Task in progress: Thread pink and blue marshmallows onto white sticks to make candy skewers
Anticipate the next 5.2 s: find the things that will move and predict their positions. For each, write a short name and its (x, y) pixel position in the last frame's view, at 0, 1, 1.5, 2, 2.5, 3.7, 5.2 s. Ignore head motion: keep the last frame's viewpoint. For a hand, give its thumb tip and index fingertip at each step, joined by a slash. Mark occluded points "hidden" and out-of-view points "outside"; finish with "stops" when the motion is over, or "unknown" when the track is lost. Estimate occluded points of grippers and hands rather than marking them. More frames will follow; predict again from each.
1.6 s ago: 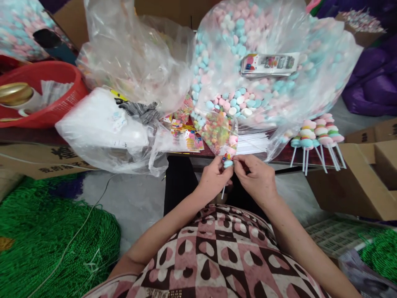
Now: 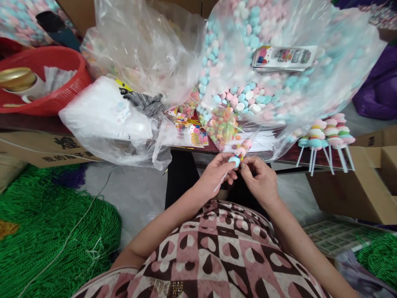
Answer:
clear printed candy wrapper: (245, 147) (240, 147) (240, 141) (239, 141) (242, 146) stops
right hand: (244, 164)/(242, 163) (243, 165)/(238, 164) (244, 159)/(240, 154) (244, 159)/(239, 159) (241, 164)/(237, 167) (245, 163)/(241, 164) (243, 161)/(238, 159)

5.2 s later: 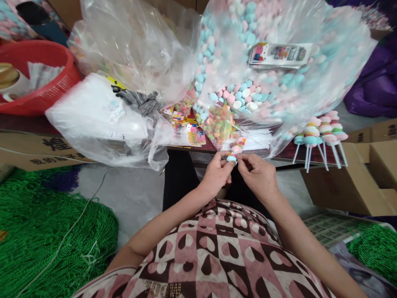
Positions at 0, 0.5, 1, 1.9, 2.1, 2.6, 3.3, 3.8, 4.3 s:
pink and blue marshmallow skewer: (236, 151) (234, 143) (233, 144) (237, 139) (235, 140) (239, 139) (232, 142) (220, 140) (225, 135)
clear printed candy wrapper: (238, 145) (235, 141) (233, 144) (237, 139) (235, 140) (239, 139) (232, 142) (220, 140) (225, 135)
left hand: (236, 160)/(232, 156) (231, 154)/(228, 152) (233, 157)/(229, 153) (231, 157)/(230, 156) (236, 158)/(231, 154) (232, 155)/(232, 156) (235, 160)/(236, 168) (230, 132)/(231, 132) (238, 156)/(231, 164)
right hand: (241, 159)/(235, 157) (232, 171)/(227, 172) (225, 170)/(221, 169) (238, 168)/(231, 161) (238, 169)/(231, 161) (239, 170)/(233, 159) (248, 165)/(241, 157) (240, 169)/(231, 168) (241, 167)/(232, 171)

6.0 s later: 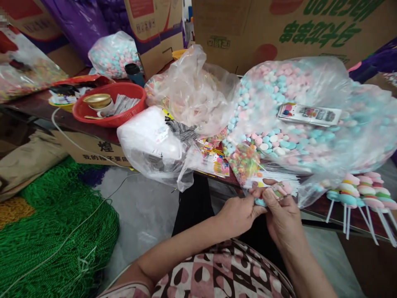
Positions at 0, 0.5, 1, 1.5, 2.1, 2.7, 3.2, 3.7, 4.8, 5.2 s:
pink and blue marshmallow skewer: (272, 195) (244, 173) (193, 154) (192, 155) (214, 154) (227, 157) (238, 161) (257, 172) (265, 195) (258, 186)
clear printed candy wrapper: (275, 194) (246, 171) (193, 152) (192, 152) (215, 151) (227, 155) (239, 158) (259, 170) (266, 196) (258, 186)
gold twist tie: hidden hidden hidden (214, 148) (215, 163) (233, 174) (235, 177) (246, 189) (258, 178) (263, 174)
left hand: (267, 205)/(260, 208) (238, 184)/(236, 191) (196, 162)/(201, 169) (195, 161)/(200, 169) (218, 165)/(218, 173) unknown
right hand: (266, 190)/(266, 181) (237, 175)/(237, 167) (219, 151)/(218, 151) (223, 148)/(222, 151) (223, 166)/(221, 168) (235, 176)/(230, 175) (239, 176)/(236, 177) (248, 187)/(241, 182) (268, 184)/(258, 185) (266, 182)/(257, 179)

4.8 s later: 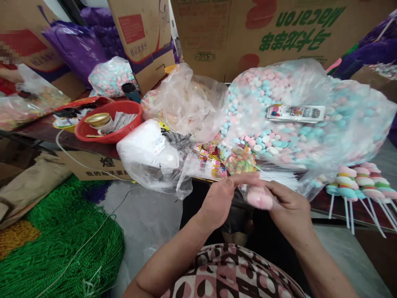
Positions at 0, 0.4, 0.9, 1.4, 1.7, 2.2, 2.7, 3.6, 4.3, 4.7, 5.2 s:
pink and blue marshmallow skewer: (257, 196) (252, 188) (251, 212) (271, 201) (310, 241) hidden hidden hidden hidden hidden hidden
clear printed candy wrapper: (259, 197) (252, 188) (251, 215) (271, 201) (310, 241) hidden hidden hidden hidden hidden hidden
gold twist tie: (251, 180) (255, 176) (246, 180) (287, 215) (316, 241) hidden hidden hidden hidden hidden hidden
clear printed candy wrapper: hidden hidden hidden hidden hidden hidden (214, 168) (214, 168) (214, 168) (213, 166) (229, 173)
left hand: (234, 178)/(259, 182) (236, 178)/(265, 202) (245, 194)/(246, 175) (259, 203)/(283, 196) (293, 239)/(322, 217) (272, 249)/(282, 251) (247, 238)/(253, 237) (208, 163)/(204, 160) (209, 156)/(205, 152) (206, 154)/(206, 156) (236, 185)/(237, 183)
right hand: (261, 185)/(253, 187) (259, 183)/(251, 181) (252, 184)/(246, 185) (279, 202)/(278, 205) (335, 229)/(328, 234) (282, 245)/(271, 236) (268, 242)/(257, 239) (263, 241)/(253, 238) (260, 240)/(251, 238) (260, 237)/(251, 234) (242, 180)/(237, 171)

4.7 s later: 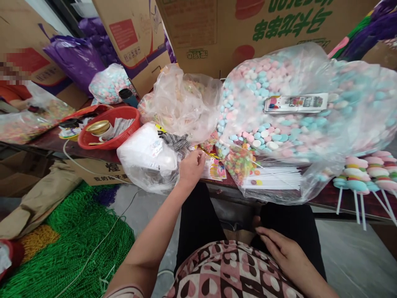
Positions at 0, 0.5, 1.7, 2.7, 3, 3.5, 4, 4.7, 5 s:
clear printed candy wrapper: (211, 166) (226, 172) (246, 183) (247, 193) (264, 199) (252, 204) (254, 191) (246, 180) (253, 180)
pink, white and blue marshmallow skewer: (356, 175) (356, 175) (356, 175) (356, 175) (356, 175) (356, 175) (356, 175) (378, 172) (368, 182)
left hand: (203, 154)/(203, 156) (233, 185)/(233, 183) (230, 171)/(226, 174) (232, 177)/(232, 187) (263, 205)/(264, 193) (250, 200)/(258, 200) (251, 189)/(254, 191) (246, 177)/(244, 179) (254, 177)/(249, 180)
right hand: (262, 236)/(253, 232) (238, 180)/(234, 170) (274, 197)/(265, 191) (268, 198)/(262, 205) (266, 207)/(262, 213) (252, 211)/(249, 218) (315, 201)/(296, 192) (386, 198)/(361, 199) (391, 231)/(368, 218)

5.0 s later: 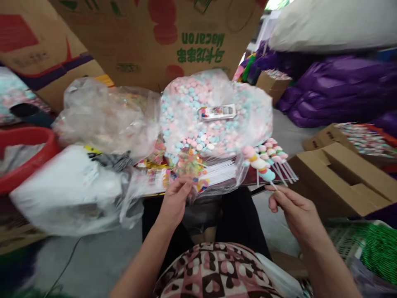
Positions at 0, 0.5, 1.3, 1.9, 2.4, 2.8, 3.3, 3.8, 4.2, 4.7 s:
clear printed candy wrapper: (195, 185) (191, 191) (207, 195) (208, 207) (208, 208) (194, 194) (196, 201) (198, 203) (200, 202) (203, 206)
pink, white and blue marshmallow skewer: (259, 165) (225, 195) (199, 172) (190, 180) (187, 185) (225, 191) (224, 200) (225, 205) (229, 203) (231, 205)
left hand: (191, 184)/(191, 187) (188, 188)/(191, 188) (202, 194)/(205, 193) (209, 205)/(210, 198) (206, 213)/(206, 207) (197, 204)/(194, 192) (197, 204)/(196, 196) (195, 204)/(200, 196) (198, 205)/(201, 198) (202, 208)/(204, 200)
right hand: (273, 194)/(266, 189) (256, 212)/(248, 205) (222, 194)/(216, 193) (213, 198)/(208, 197) (212, 201)/(209, 206) (247, 207)/(245, 209) (257, 212)/(254, 209) (258, 211)/(255, 205) (261, 209)/(259, 205) (266, 209)/(262, 207)

